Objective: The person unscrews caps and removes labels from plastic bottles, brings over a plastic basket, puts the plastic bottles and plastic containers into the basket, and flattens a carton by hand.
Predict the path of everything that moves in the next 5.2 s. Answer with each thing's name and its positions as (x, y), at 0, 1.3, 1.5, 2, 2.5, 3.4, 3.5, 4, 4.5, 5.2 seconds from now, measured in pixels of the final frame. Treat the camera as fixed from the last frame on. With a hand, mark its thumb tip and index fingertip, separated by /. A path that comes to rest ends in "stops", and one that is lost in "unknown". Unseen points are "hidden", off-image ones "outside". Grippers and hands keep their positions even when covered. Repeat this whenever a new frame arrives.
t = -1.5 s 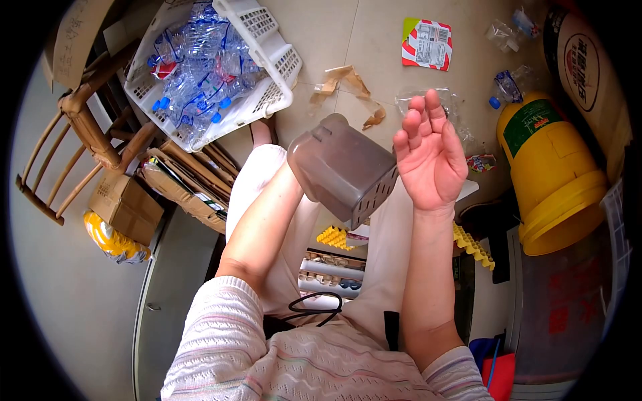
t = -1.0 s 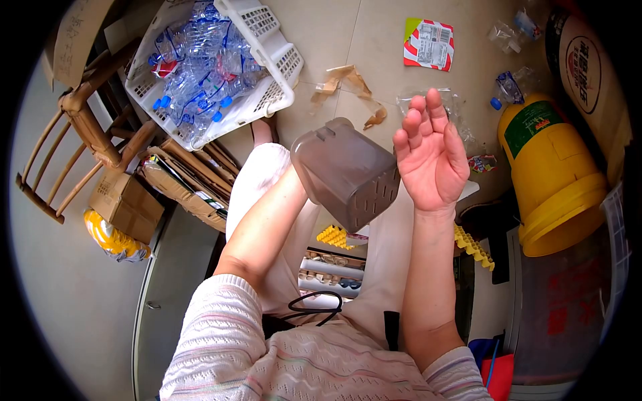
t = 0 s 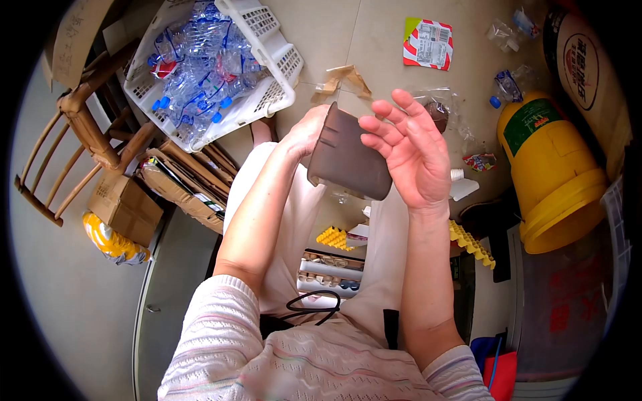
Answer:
translucent gray plastic container: (348, 152) (358, 148) (345, 115) (295, 85) (227, 78) (238, 77) stops
clear bottle with light blue label: (527, 22) (527, 22) (527, 22) (527, 22) (527, 22) hidden hidden hidden (526, 61) (528, 51)
left hand: (350, 126)/(350, 130) (339, 129)/(325, 138) (315, 105)/(306, 115) (261, 92)/(261, 93) (219, 94)/(227, 111) (499, 43)/(509, 35) (519, 62)/(526, 49) (503, 37)/(489, 8) (518, 94)/(513, 83) (500, 95)/(483, 85)
right hand: (413, 119)/(396, 93) (408, 117)/(401, 111) (418, 112)/(405, 120) (404, 110)/(387, 128) (398, 111)/(377, 124) (351, 179)/(349, 186) (360, 184)/(357, 181) (396, 205)/(399, 190) (380, 206)/(382, 194) (350, 187)/(352, 183)

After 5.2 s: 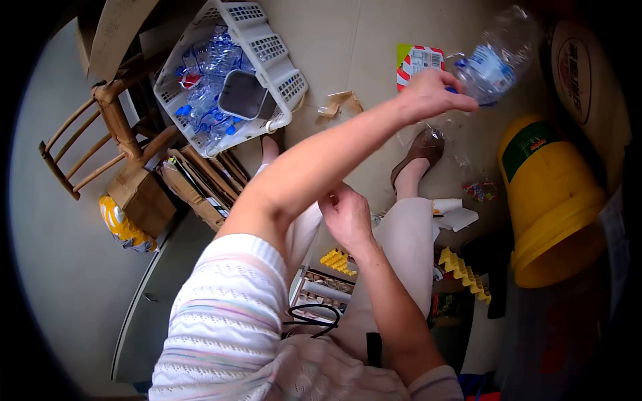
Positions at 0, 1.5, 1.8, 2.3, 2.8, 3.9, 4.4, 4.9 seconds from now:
clear bottle with light blue label: (498, 58) (197, 135) stops
clear bottle with yellow cap: hidden hidden hidden hidden hidden (354, 167) (187, 131) (188, 123)
left hand: (471, 109)/(459, 102) (215, 144)/(202, 152) (260, 136)/(247, 117) (281, 152)/(283, 132) (292, 160)/(298, 142) (285, 215)/(301, 199) (248, 205)/(262, 185) (243, 200)/(256, 183)
right hand: (319, 195)/(324, 193) (283, 171)/(288, 171) (292, 166)/(293, 166) (321, 157)/(330, 162) unknown

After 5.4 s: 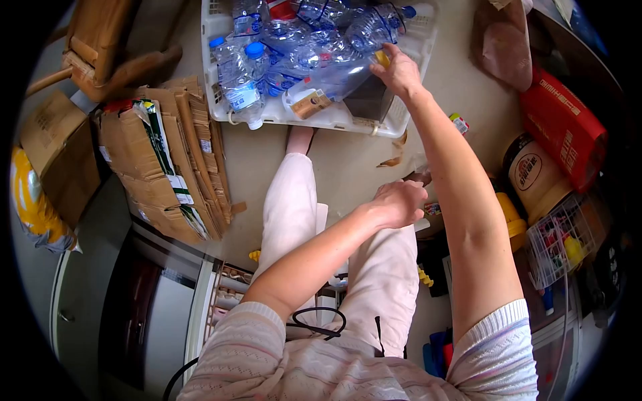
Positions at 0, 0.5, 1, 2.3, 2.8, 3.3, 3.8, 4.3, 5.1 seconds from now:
green and white milk carton: (554, 262) (554, 262) (554, 262) (554, 262) (554, 264) (553, 290) (539, 329) (536, 342) (536, 341)
left hand: (415, 211)/(424, 195) (430, 212)/(433, 196) (432, 244)/(437, 235) (532, 283)/(535, 269) (534, 277)/(534, 263) (551, 283)/(553, 272) (535, 342)/(548, 329) (536, 360)/(539, 351) (535, 358)/(540, 349)
right hand: (371, 64)/(386, 47) (415, 279)/(419, 269) (418, 289)/(423, 279) (551, 294)/(557, 286) (554, 279)/(564, 265) (551, 304)/(557, 303) (541, 350)/(538, 342) (536, 367)/(536, 364) (537, 360)/(538, 349)

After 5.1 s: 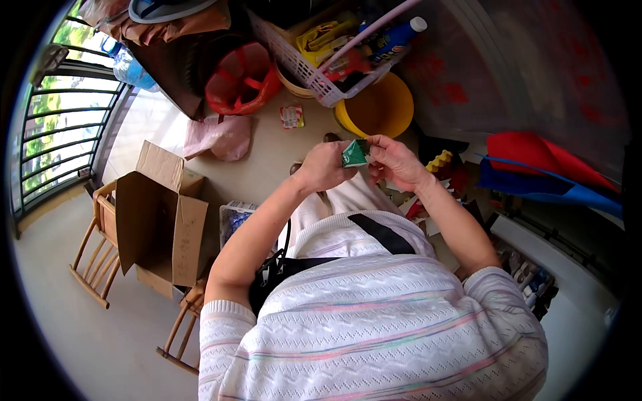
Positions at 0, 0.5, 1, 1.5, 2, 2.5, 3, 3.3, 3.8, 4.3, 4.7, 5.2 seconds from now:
green and white milk carton: (353, 154) (345, 153) (317, 164) (301, 154) (311, 173) (349, 186) (454, 229) (466, 238) (462, 209) (460, 200) stops
left hand: (352, 171)/(352, 155) (341, 170)/(347, 151) (323, 172)/(321, 154) (311, 162)/(313, 145) (317, 162)/(335, 158) (362, 180)/(369, 171) (466, 223)/(462, 211) (480, 223)/(472, 224) (460, 212)/(447, 204) (441, 217)/(437, 205) (440, 213)/(437, 204) (456, 222)/(444, 209)
right hand: (374, 148)/(365, 145) (364, 149)/(356, 142) (340, 153)/(336, 142) (347, 117)/(338, 111) (346, 159)/(342, 139) (393, 164)/(385, 145) (465, 226)/(463, 209) (479, 235)/(478, 225) (475, 208)/(463, 204) (469, 199)/(458, 195) (473, 207)/(463, 204) (474, 193)/(461, 186)

